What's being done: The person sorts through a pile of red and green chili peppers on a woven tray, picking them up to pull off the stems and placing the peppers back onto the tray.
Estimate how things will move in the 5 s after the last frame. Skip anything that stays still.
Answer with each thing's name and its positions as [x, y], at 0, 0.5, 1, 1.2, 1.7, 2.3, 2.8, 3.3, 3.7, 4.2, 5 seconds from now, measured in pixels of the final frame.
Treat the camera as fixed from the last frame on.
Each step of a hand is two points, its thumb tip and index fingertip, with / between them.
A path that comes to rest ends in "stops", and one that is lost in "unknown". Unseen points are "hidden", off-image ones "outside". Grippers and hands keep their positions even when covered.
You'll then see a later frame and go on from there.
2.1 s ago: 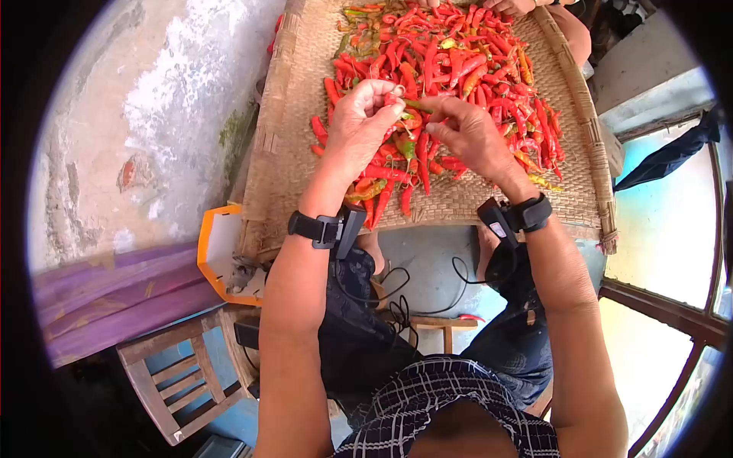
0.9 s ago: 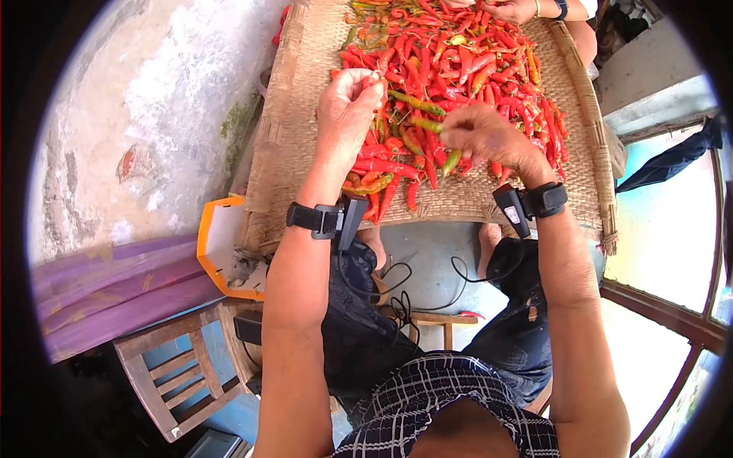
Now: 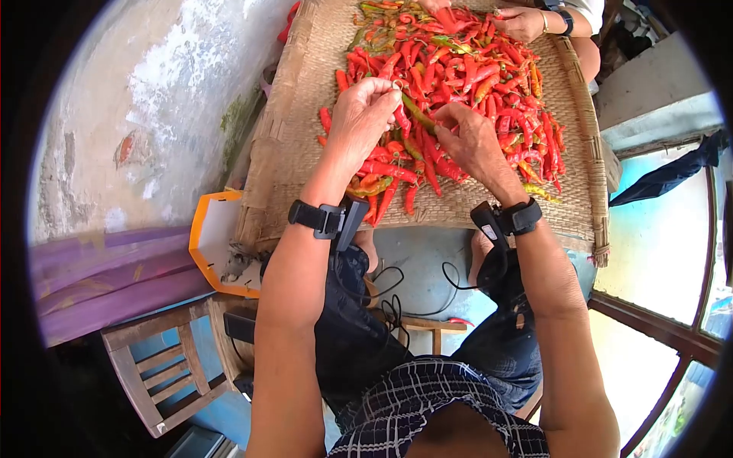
long olive green chili: [418, 112] [416, 136] [479, 42] [466, 51] [466, 51] hidden hidden hidden hidden hidden hidden
small red chili: hidden hidden [397, 111] [422, 126] hidden hidden hidden hidden hidden hidden hidden
wrinkled yellow-green chili: hidden hidden hidden hidden hidden hidden hidden [419, 132] [431, 134] [436, 148] hidden
left hand: [401, 93]/[400, 93] [371, 79]/[370, 78] [385, 86]/[385, 85] [426, 117]/[426, 114] [381, 215]/[391, 159] [362, 144]/[364, 141] [385, 119]/[386, 110] [373, 128]/[377, 125] [370, 126]/[378, 105] [414, 145]/[417, 139] [397, 139]/[394, 133]
right hand: [437, 130]/[438, 119] [433, 151]/[435, 143] [477, 86]/[465, 78] [417, 137]/[417, 139] [429, 145]/[433, 154] [456, 151]/[451, 156] [412, 115]/[412, 106] [440, 150]/[443, 150] [458, 153]/[452, 144] [447, 153]/[450, 142] [433, 149]/[430, 125]

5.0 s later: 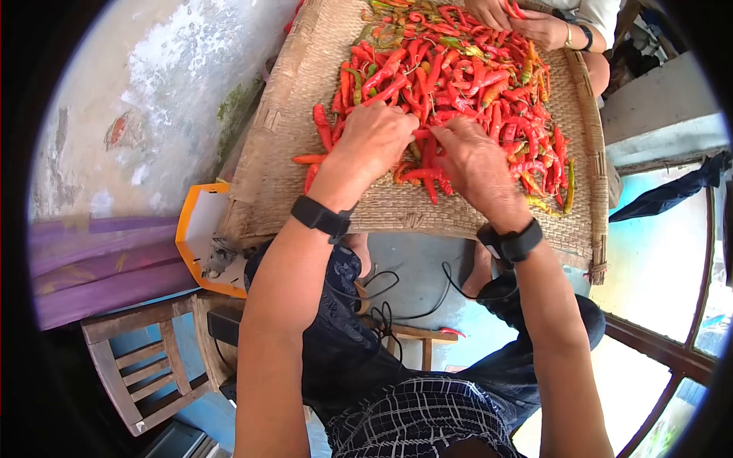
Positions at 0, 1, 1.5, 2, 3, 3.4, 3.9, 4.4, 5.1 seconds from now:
red chili: hidden [452, 152] [513, 108] hidden hidden hidden hidden hidden hidden
tapered orange-red chili: hidden hidden hidden hidden [439, 110] [461, 117] hidden hidden hidden
bent green chili: hidden hidden hidden hidden hidden hidden hidden [478, 102] [471, 126]
left hand: [403, 138]/[400, 132] [429, 167]/[433, 160] [409, 157]/[418, 150] [438, 147]/[450, 123] [451, 129]/[453, 130] [454, 128]/[454, 127] [433, 174]/[436, 164] [436, 130]/[430, 130] [460, 180]/[460, 162]
right hand: [441, 152]/[439, 126] [452, 179]/[457, 170] [533, 107]/[517, 109] [473, 152]/[479, 150] [463, 162]/[459, 143] [462, 155]/[461, 147] [476, 166]/[471, 164] [466, 147]/[469, 149] [489, 150]/[493, 127]

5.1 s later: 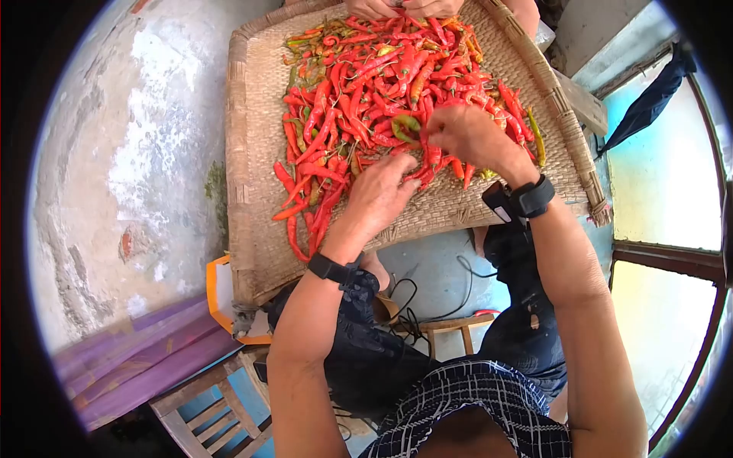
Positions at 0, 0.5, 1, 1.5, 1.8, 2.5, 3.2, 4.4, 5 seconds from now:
bent green chili: [404, 128] [390, 151] [391, 153] [392, 154] [394, 146] [398, 124] hidden hidden hidden
plump red chili: hidden hidden hidden hidden hidden hidden [328, 148] [330, 141] [408, 49]
left hand: [414, 182]/[408, 167] [407, 188]/[407, 177] [385, 173]/[387, 165] [407, 184]/[404, 176] [391, 157]/[389, 151] [328, 183]/[314, 150] [342, 134]/[332, 128] [358, 140]/[352, 135] [345, 233]/[315, 188]
right hand: [431, 143]/[427, 119] [423, 148]/[415, 122] [429, 146]/[416, 132] [439, 151]/[424, 137] [417, 163]/[414, 158] [397, 162]/[387, 141] [400, 122]/[402, 122] [401, 112]/[404, 110] [410, 96]/[404, 97]

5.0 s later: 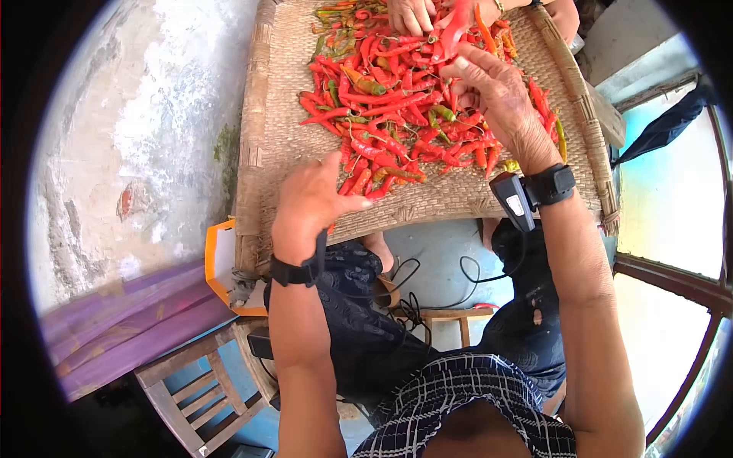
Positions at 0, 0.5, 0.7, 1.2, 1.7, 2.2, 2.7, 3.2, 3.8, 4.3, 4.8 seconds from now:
thin orange-red chili: hidden hidden [370, 146] [339, 116] [339, 116] [339, 116] hidden hidden hidden hidden hidden
curved red chili: hidden hidden hidden [327, 213] [370, 129] [433, 42] hidden hidden hidden hidden hidden
long pointed red chili: hidden hidden hidden hidden hidden hidden [350, 96] [350, 101] [440, 51] hidden hidden
left hand: [363, 206]/[336, 156] [378, 141]/[376, 125] [365, 106]/[364, 96] [327, 205]/[307, 183] [375, 145]/[362, 123] [391, 151]/[401, 133] [363, 110]/[356, 107] [361, 107]/[364, 108] [381, 111]/[379, 73] [395, 155]/[399, 144] [359, 187]/[374, 176]
right hand: [451, 74]/[442, 75] [406, 146]/[408, 123] [422, 116]/[422, 112] [472, 65]/[466, 64] [410, 139]/[408, 127] [464, 53]/[457, 49] [429, 153]/[422, 143] [426, 94]/[424, 96] [444, 74]/[439, 81] [428, 133]/[424, 116] [401, 122]/[411, 121]

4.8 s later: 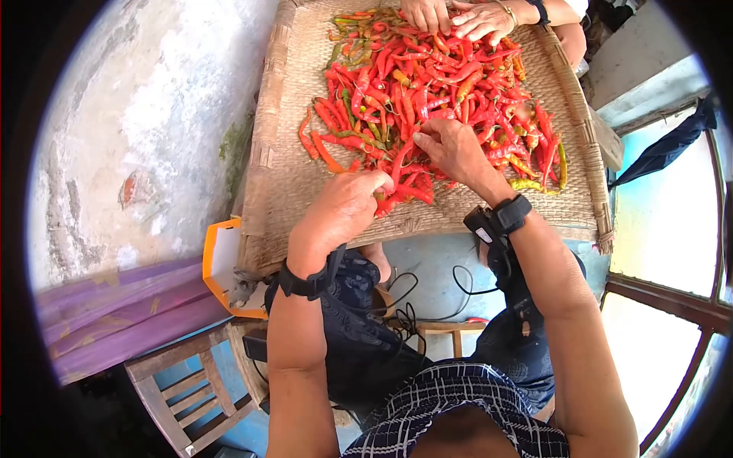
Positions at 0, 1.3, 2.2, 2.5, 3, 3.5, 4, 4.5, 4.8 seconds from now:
bunch of red and yellowish chilies: hidden [353, 111] [345, 115] [354, 112] [390, 118] [371, 115] hidden hidden hidden
glossy red chili: hidden hidden hidden hidden hidden hidden hidden [394, 131] [420, 116]
left hand: [370, 196]/[386, 186] [370, 113]/[362, 104] [360, 109]/[360, 113] [369, 112]/[369, 114] [405, 123]/[403, 127] [387, 117]/[388, 126] [367, 102]/[368, 110] [364, 92]/[364, 102] [328, 138]/[308, 133]
right hand: [414, 136]/[423, 136] [395, 138]/[395, 122] [446, 111]/[447, 119] [442, 131]/[442, 129] [408, 128]/[407, 119] [479, 68]/[469, 67] [431, 132]/[429, 130] [403, 151]/[407, 144] [417, 127]/[420, 135]

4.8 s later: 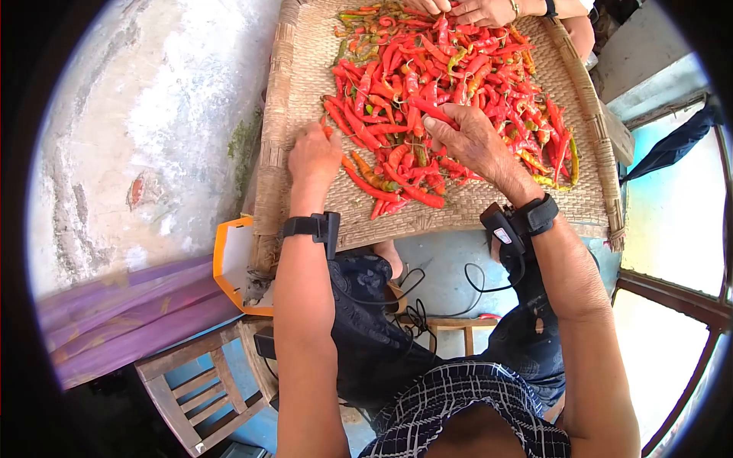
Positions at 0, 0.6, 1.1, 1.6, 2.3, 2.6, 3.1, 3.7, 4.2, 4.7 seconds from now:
glossy red chili: [431, 111] [443, 90] hidden hidden hidden hidden hidden hidden hidden hidden
handful of red and orange chilies: [326, 128] [403, 113] [433, 128] [427, 128] [428, 148] [423, 136] [421, 158] [420, 140] hidden hidden
left hand: [337, 135]/[317, 130] [413, 118]/[407, 106] [442, 134]/[441, 124] [432, 134]/[434, 128] [427, 157]/[432, 135] [403, 142]/[402, 120] [407, 160]/[413, 145] [385, 135]/[386, 119] [400, 147]/[398, 133] [409, 144]/[409, 133]
right hand: [428, 123]/[431, 130] [451, 96]/[445, 108] [502, 74]/[507, 56] [469, 119]/[466, 105] [445, 146]/[445, 140] [483, 92]/[483, 83] [446, 158]/[440, 145] [460, 132]/[462, 119] [509, 58]/[491, 60] [452, 177]/[454, 159]

